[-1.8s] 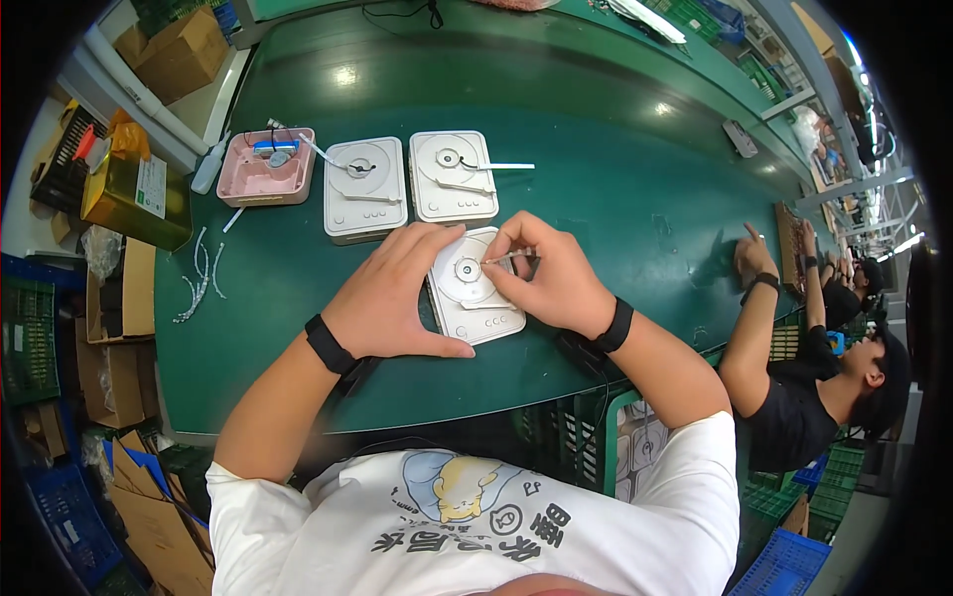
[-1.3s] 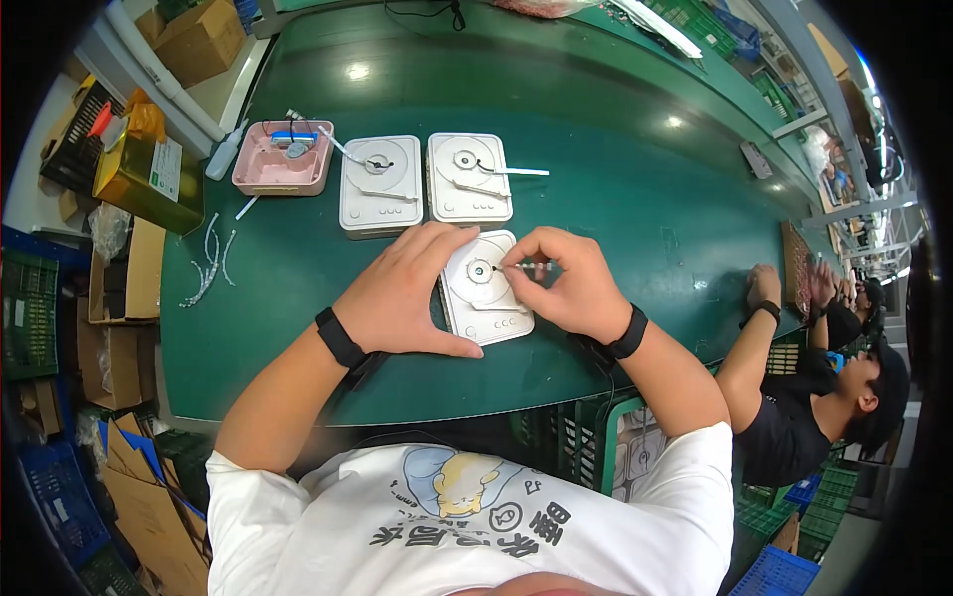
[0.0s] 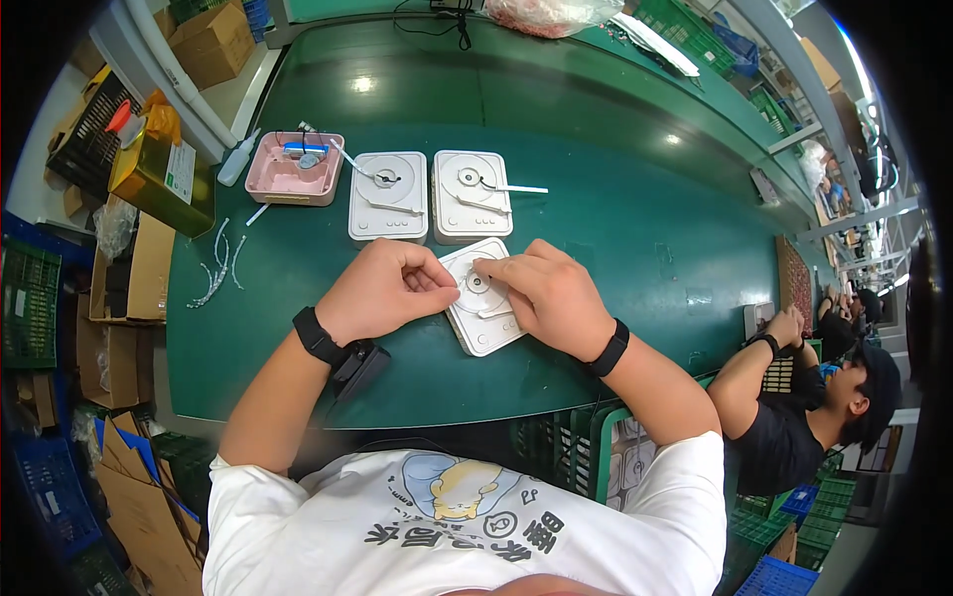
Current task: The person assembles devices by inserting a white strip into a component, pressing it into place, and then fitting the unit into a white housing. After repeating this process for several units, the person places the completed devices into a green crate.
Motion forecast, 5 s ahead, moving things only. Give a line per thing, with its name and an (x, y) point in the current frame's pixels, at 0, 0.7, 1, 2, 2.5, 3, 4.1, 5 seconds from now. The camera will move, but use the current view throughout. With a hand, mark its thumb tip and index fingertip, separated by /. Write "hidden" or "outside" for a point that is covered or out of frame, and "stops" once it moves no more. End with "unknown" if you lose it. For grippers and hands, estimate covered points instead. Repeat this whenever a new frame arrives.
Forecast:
white CD-player-style device: (482, 298) (493, 306) (491, 312) (487, 318) (490, 316) (485, 324) (494, 339) (731, 270)
white CD-player-style device: (472, 195) (472, 195) (472, 195) (472, 195) (472, 195) (472, 195) (472, 195) (494, 264)
left hand: (453, 296)/(447, 294) (474, 362)/(482, 269) (486, 354)/(483, 257) (452, 358)/(479, 305) (458, 360)/(485, 306) (462, 326)/(459, 320) (480, 332)/(475, 266) (483, 314)/(491, 213)
right hand: (513, 284)/(482, 266) (496, 296)/(482, 278) (479, 316)/(484, 298) (498, 314)/(502, 300) (504, 302)/(514, 286) (497, 325)/(516, 313) (493, 354)/(470, 305) (521, 265)/(525, 254)

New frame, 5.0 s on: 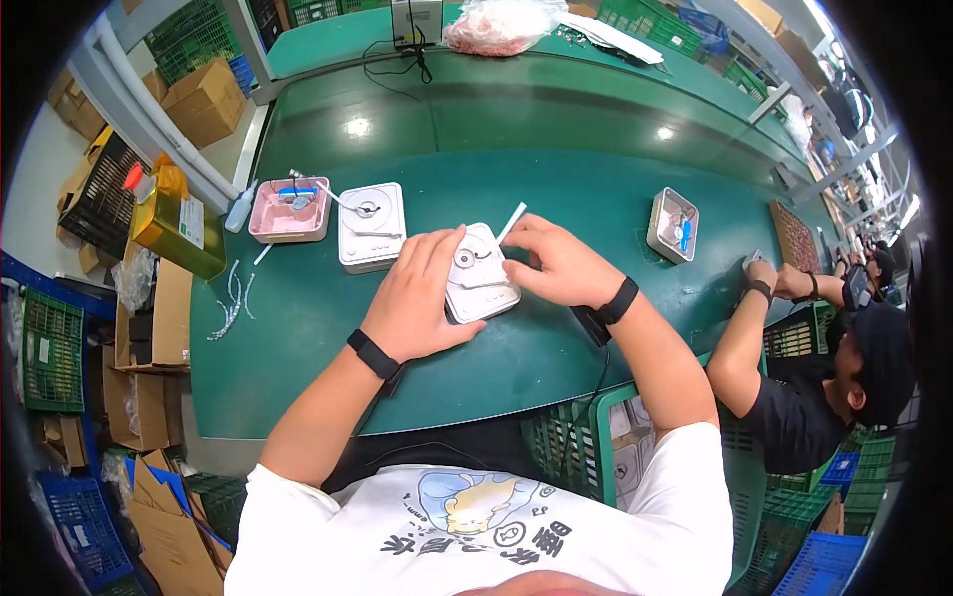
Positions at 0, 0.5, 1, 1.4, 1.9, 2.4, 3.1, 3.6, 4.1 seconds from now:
left hand: (473, 320)/(463, 225) (476, 332)/(463, 243) (479, 335)/(468, 249) stops
right hand: (502, 269)/(506, 260) (489, 266)/(489, 249) (493, 266)/(495, 253) (493, 271)/(498, 257) (493, 274)/(496, 261) (494, 270)/(498, 255) (498, 269)/(503, 257) (498, 269)/(500, 258) (491, 269)/(490, 253)

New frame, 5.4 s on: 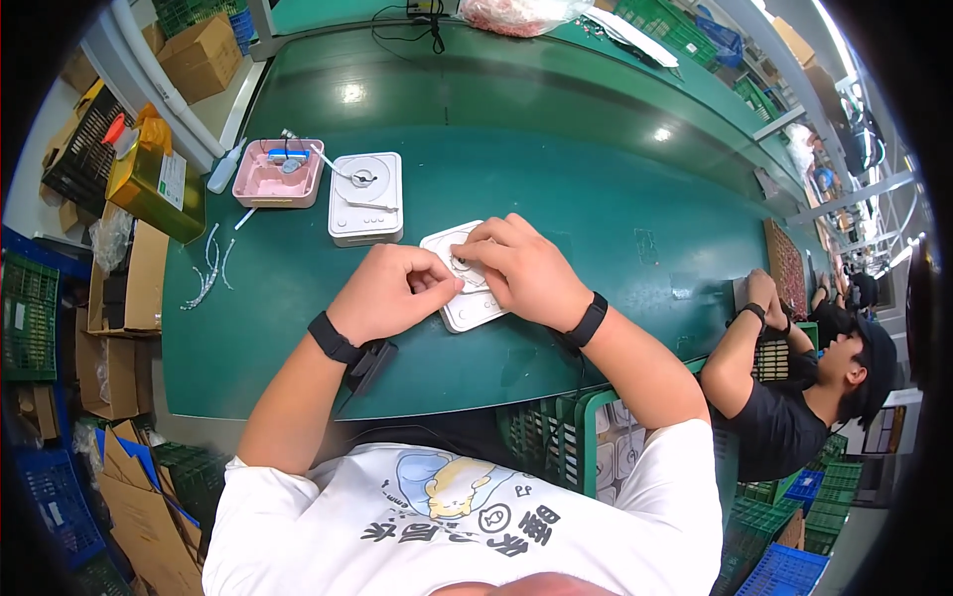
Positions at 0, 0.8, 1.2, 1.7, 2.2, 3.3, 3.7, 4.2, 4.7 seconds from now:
white CD-player-style device: (465, 277) (467, 283) (468, 281) (480, 277) (464, 286) (453, 286) (451, 292) (450, 289) (477, 284)
left hand: (455, 299)/(446, 290) (450, 322)/(468, 240) (447, 324)/(467, 259) (471, 324)/(474, 278) (457, 295)/(457, 284) (453, 281)/(465, 245) (462, 287)/(464, 239) (469, 288)/(465, 247) (470, 290)/(463, 243)
right hand: (491, 268)/(460, 253) (481, 277)/(490, 270) (490, 276)/(498, 265) (492, 265)/(499, 253) (477, 285)/(490, 275) (479, 294)/(493, 275) (485, 290)/(480, 269) (487, 292)/(477, 278) (485, 290)/(477, 276)

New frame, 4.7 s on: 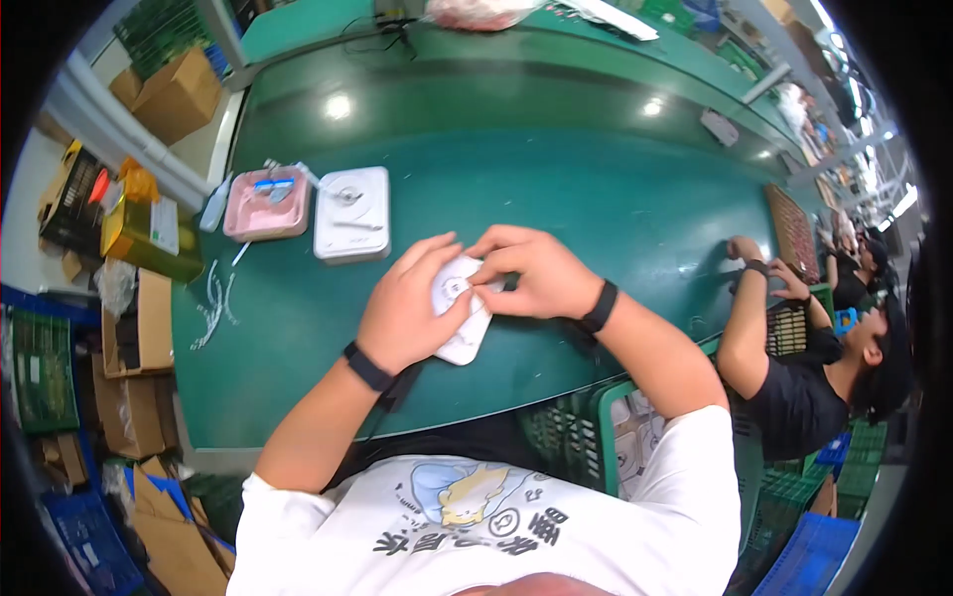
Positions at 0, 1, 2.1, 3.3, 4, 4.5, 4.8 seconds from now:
white CD-player-style device: (460, 305) (591, 230) (713, 226) stops
white CD-player-style device: (351, 213) (351, 213) (412, 224) (463, 273) stops
left hand: (468, 301)/(455, 255) (399, 250)/(433, 238) (418, 281)/(392, 189) (473, 324)/(415, 205) (473, 325)/(426, 216) stops
right hand: (483, 298)/(474, 285) (465, 271)/(457, 192) (526, 221)/(533, 188) (484, 267)/(484, 256) (484, 263)/(484, 254) (475, 270)/(478, 258) (485, 267)/(485, 254)

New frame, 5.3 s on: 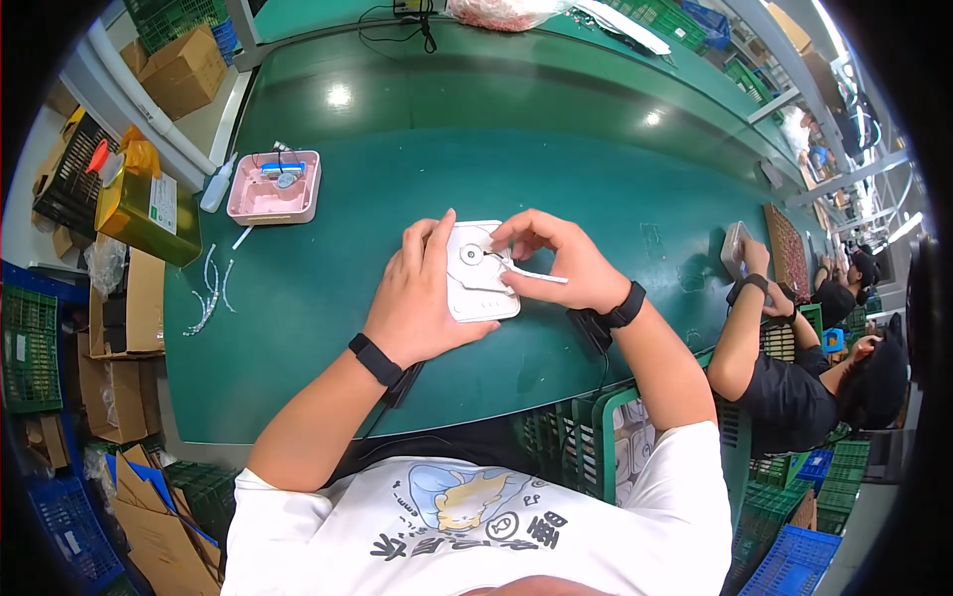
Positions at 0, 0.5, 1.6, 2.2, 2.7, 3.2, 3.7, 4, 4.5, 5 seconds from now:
right hand: (509, 277)/(502, 245) (498, 254)/(505, 235) (495, 264)/(496, 253) (496, 264)/(501, 257) (493, 261)/(513, 251) (495, 261)/(503, 236) (491, 252)/(496, 220) (508, 258)/(490, 235) (514, 259)/(484, 241) (499, 265)/(473, 249)

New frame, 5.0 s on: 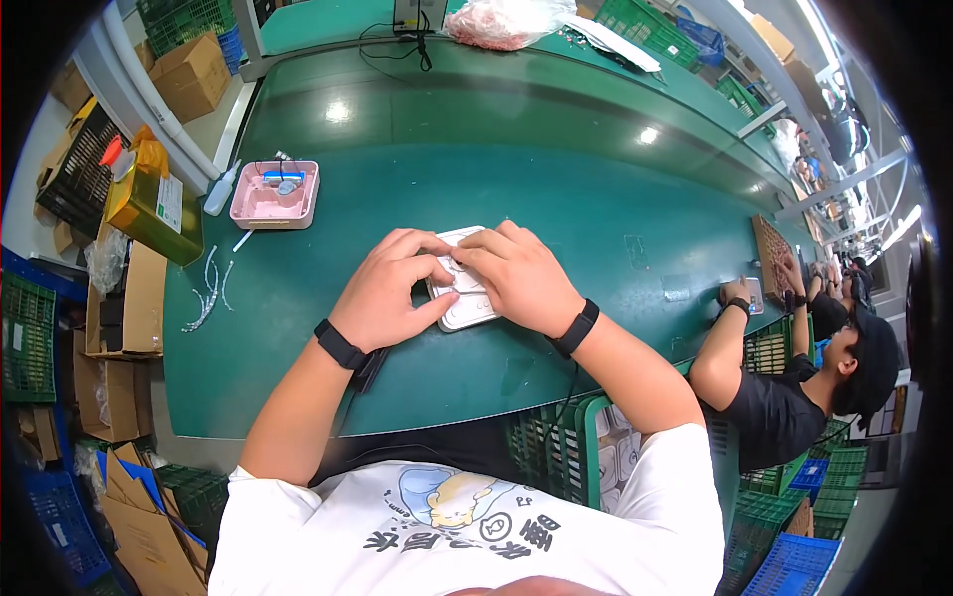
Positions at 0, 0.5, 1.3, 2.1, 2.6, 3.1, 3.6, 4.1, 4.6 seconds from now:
white CD-player-style device: (465, 279) (463, 275) (471, 286) (457, 294) (454, 298) (450, 304) (427, 290) (665, 244) (726, 280)
left hand: (451, 295)/(443, 281) (446, 331)/(445, 246) (455, 331)/(467, 276) (451, 308)/(447, 291) (447, 300)/(443, 282) (440, 343)/(449, 261) (383, 230)/(425, 241) (455, 304)/(454, 284) (456, 385)/(490, 315)
right hand: (483, 269)/(458, 254) (469, 282)/(471, 268) (488, 275)/(491, 261) (472, 299)/(493, 288) (474, 298)/(494, 291) (473, 282)/(485, 276) (451, 316)/(439, 241) (646, 250)/(682, 242) (735, 444)/(716, 452)

